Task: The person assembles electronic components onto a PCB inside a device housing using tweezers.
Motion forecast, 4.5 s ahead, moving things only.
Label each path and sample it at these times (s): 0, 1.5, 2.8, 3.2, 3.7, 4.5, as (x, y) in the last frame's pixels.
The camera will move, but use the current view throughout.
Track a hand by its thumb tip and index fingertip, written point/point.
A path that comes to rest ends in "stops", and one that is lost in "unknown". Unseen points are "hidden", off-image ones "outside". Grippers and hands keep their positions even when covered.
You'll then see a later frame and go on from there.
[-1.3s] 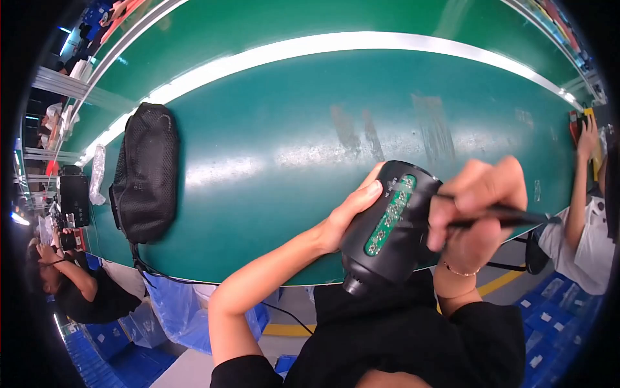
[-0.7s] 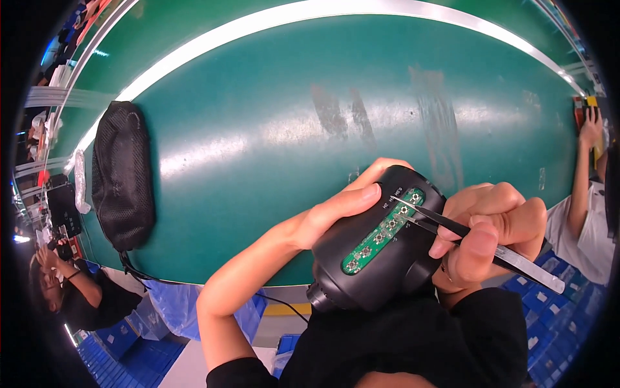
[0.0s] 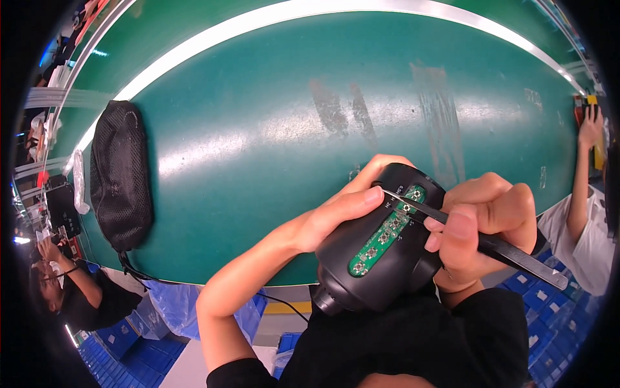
black metal tweezers: (475, 238) (475, 241) (497, 229) (488, 97) (447, 92) (447, 82)
black cylindrical housing with green PCB: (380, 238) (390, 246) (395, 245) (355, 161) outside outside
left hand: (379, 194)/(409, 172) (389, 211)/(408, 168) (381, 198)/(411, 158) (306, 107)/(353, 109) outside (428, 284)/(444, 273)
right hand: (426, 219)/(469, 220) (447, 227)/(483, 230) (467, 195)/(493, 212) (483, 67)/(474, 92) (431, 72)/(426, 96) (429, 67)/(428, 81)

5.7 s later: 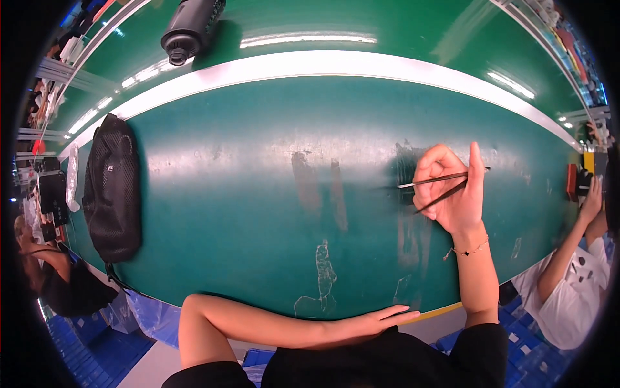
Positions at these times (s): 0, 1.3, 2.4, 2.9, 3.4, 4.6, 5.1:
black metal tweezers: (448, 180) (428, 199) (424, 202) (424, 199) stops
right hand: (476, 144)/(434, 165) (399, 180)/(407, 199) stops

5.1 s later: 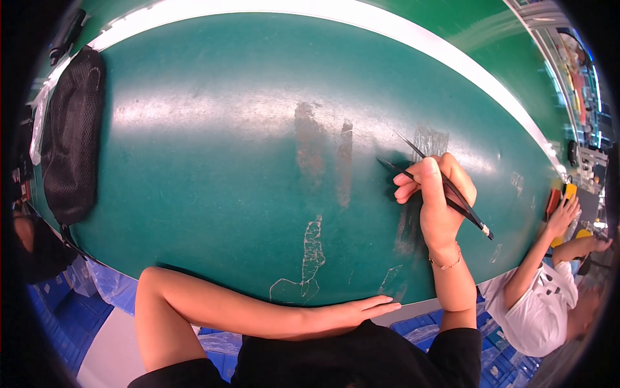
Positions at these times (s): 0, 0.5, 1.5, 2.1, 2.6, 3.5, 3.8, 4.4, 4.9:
black metal tweezers: (444, 188) (444, 188) (462, 177) (493, 198) (519, 228) (468, 335) (441, 367) (441, 370) (437, 380)
black cylindrical housing with green PCB: hidden hidden hidden (552, 203) (552, 203) (407, 302) (387, 287) (402, 319) (390, 322)
right hand: (419, 161)/(416, 182) (427, 158)/(422, 183) (487, 156)/(444, 180) (503, 170)/(491, 157) (526, 220)/(537, 174) (436, 306)/(432, 321) (439, 330)/(451, 345) outside/(459, 371) outside/(443, 381)

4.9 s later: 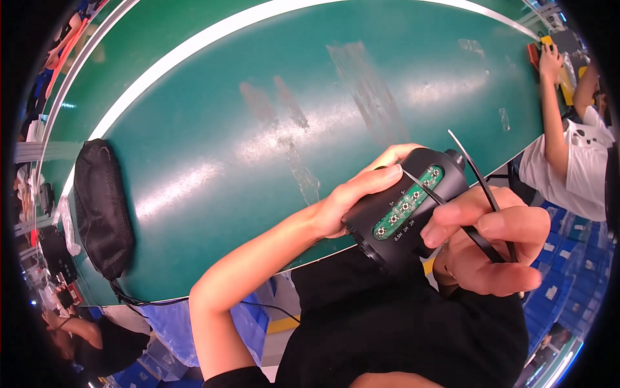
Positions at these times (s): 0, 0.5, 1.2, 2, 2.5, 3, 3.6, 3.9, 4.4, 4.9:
black metal tweezers: (481, 218) (480, 186) (402, 115) (381, 158) (372, 163) (366, 167) (386, 164) (380, 159) (399, 161) (386, 157)
black cylindrical housing with green PCB: (405, 209) (375, 123) (389, 254) (271, 192) (263, 186) (257, 179) (254, 181) (252, 176) (257, 176) (269, 183)
left hand: (400, 163)/(427, 154) (360, 144)/(349, 107) (271, 209)/(358, 177) (272, 162)/(334, 165) (276, 165)/(329, 166) (276, 164)/(326, 160) (274, 167)/(319, 148) (274, 169)/(319, 147) (271, 175)/(320, 147) unknown
right hand: (531, 288)/(492, 216) (493, 207)/(477, 156) (387, 87)/(347, 108) (453, 194)/(378, 132) (352, 151)/(385, 156) (337, 157)/(375, 160) (360, 154)/(399, 155) (368, 141)/(388, 153) (409, 149)/(412, 162) (380, 133)/(394, 149)

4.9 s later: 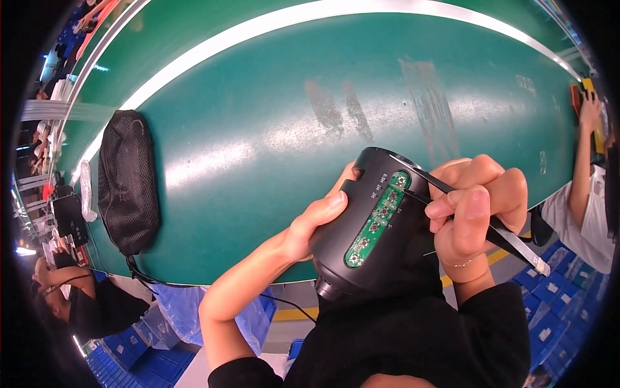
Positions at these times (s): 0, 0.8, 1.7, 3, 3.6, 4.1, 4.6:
black metal tweezers: (469, 210) (498, 100) (448, 92) (445, 90) (454, 94) (464, 97) hidden
black cylindrical housing with green PCB: (378, 227) (381, 229) outside hidden hidden hidden hidden
right hand: (474, 193)/(472, 200) (492, 71)/(489, 96) (430, 68)/(429, 93) (431, 70)/(424, 92) (436, 75)/(431, 97) (443, 79)/(439, 100) unknown

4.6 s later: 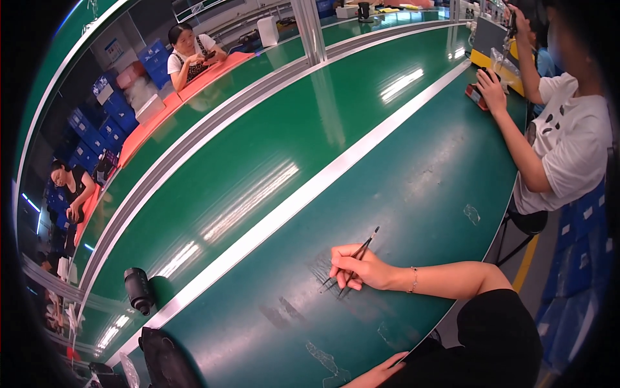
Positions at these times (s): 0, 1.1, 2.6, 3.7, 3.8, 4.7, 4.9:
black metal tweezers: hidden hidden (352, 260) (376, 233) (396, 211) (409, 226) (378, 322)
black cylindrical housing with green PCB: (489, 81) (489, 81) (489, 81) (489, 81) (489, 81) (380, 305) outside
left hand: (399, 372)/(410, 364) (400, 372)/(411, 366) (400, 373)/(411, 367) (406, 379)/(414, 375) (401, 380)/(408, 377) (385, 373)/(341, 328) (362, 384)/(305, 330)

